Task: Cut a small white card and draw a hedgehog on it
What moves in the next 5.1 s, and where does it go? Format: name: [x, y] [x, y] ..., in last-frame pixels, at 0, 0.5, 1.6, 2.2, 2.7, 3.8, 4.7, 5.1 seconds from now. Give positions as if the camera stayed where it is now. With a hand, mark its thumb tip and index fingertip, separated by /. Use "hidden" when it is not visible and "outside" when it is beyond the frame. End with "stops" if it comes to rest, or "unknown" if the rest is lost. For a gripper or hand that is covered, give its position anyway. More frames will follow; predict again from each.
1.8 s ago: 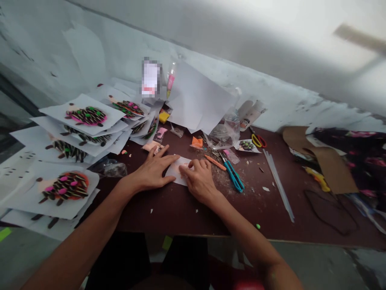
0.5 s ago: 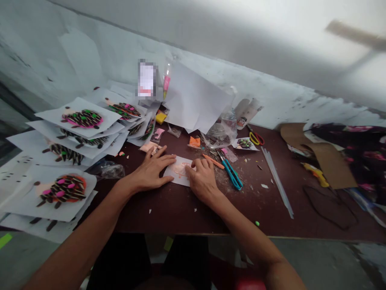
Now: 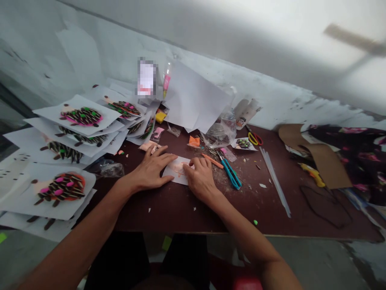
right hand: [187, 170]/[184, 168] [185, 171]/[183, 169] [184, 172]/[183, 172] [186, 169]/[185, 168] [184, 173]/[182, 172] [183, 178]/[180, 173] [182, 175]/[179, 169] [176, 176]/[175, 173]

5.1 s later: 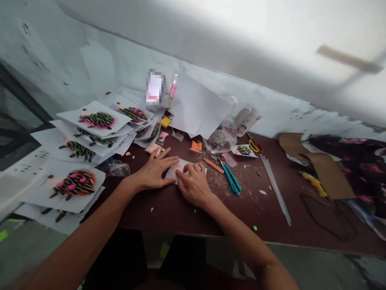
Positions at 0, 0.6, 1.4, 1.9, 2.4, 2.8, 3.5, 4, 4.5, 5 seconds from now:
plastic packet of orange clay: [197, 147] [197, 147] [197, 147] [197, 147] [197, 142] [193, 148] [193, 148] [191, 153] [191, 149] [190, 148]
left hand: [174, 178]/[180, 161] [166, 153]/[171, 149] [192, 145]/[189, 144] [185, 143]/[190, 142] [190, 144]/[188, 129] [193, 144]/[189, 142] [192, 145]/[192, 142] [196, 150]/[195, 148] [191, 146]/[190, 143] [190, 145]/[188, 144]
right hand: [178, 178]/[177, 175] [193, 167]/[189, 162] [199, 163]/[199, 168] [204, 156]/[200, 151] [203, 143]/[199, 145] [202, 148]/[199, 156] [202, 150]/[200, 154] [197, 153]/[201, 158] [199, 153]/[202, 154] [197, 153]/[193, 147]

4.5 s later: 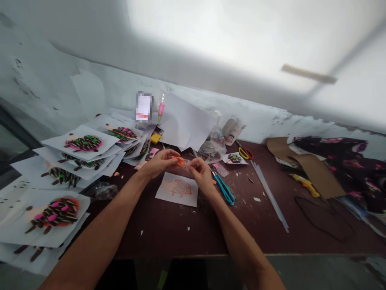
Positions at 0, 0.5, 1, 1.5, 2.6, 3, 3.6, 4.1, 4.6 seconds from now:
small white card with hedgehog drawing: [178, 189] [178, 189] [178, 189] [178, 189] [178, 189] [178, 189] [178, 189] [178, 189] [178, 180]
plastic packet of orange clay: [181, 162] [181, 161] [179, 166] [179, 164] [180, 161] [168, 159] hidden hidden hidden
left hand: [180, 159]/[179, 156] [179, 159]/[177, 157] [179, 161]/[179, 160] [181, 166]/[181, 162] [183, 163]/[182, 160] [167, 154]/[170, 154] [168, 172]/[171, 171] [168, 172]/[169, 174] [167, 164]/[172, 166]
right hand: [188, 166]/[192, 166] [186, 166]/[182, 160] [180, 169]/[178, 165] [179, 169]/[178, 168] [184, 167]/[182, 171] [183, 167]/[183, 168] [180, 170]/[179, 170] [180, 169]/[179, 167] [183, 170]/[181, 171]

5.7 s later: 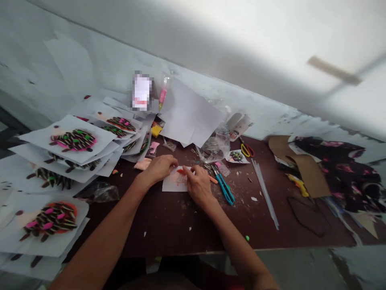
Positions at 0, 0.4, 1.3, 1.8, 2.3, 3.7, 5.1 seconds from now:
right hand: [187, 174]/[182, 167] [184, 176]/[180, 172] [184, 174]/[176, 171] [190, 178]/[181, 171] [199, 180]/[186, 171] [196, 185]/[186, 175] [185, 175]/[178, 169]

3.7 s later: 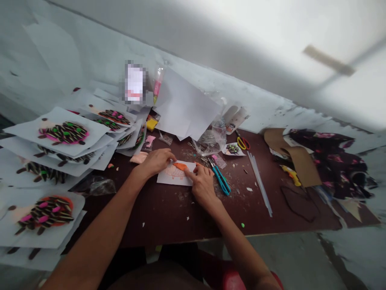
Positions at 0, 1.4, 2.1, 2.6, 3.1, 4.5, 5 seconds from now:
right hand: [193, 177]/[183, 168] [182, 168]/[175, 162] [183, 174]/[175, 166] [186, 176]/[180, 169] [183, 171]/[176, 165] [188, 168]/[177, 161] [193, 167]/[183, 162]

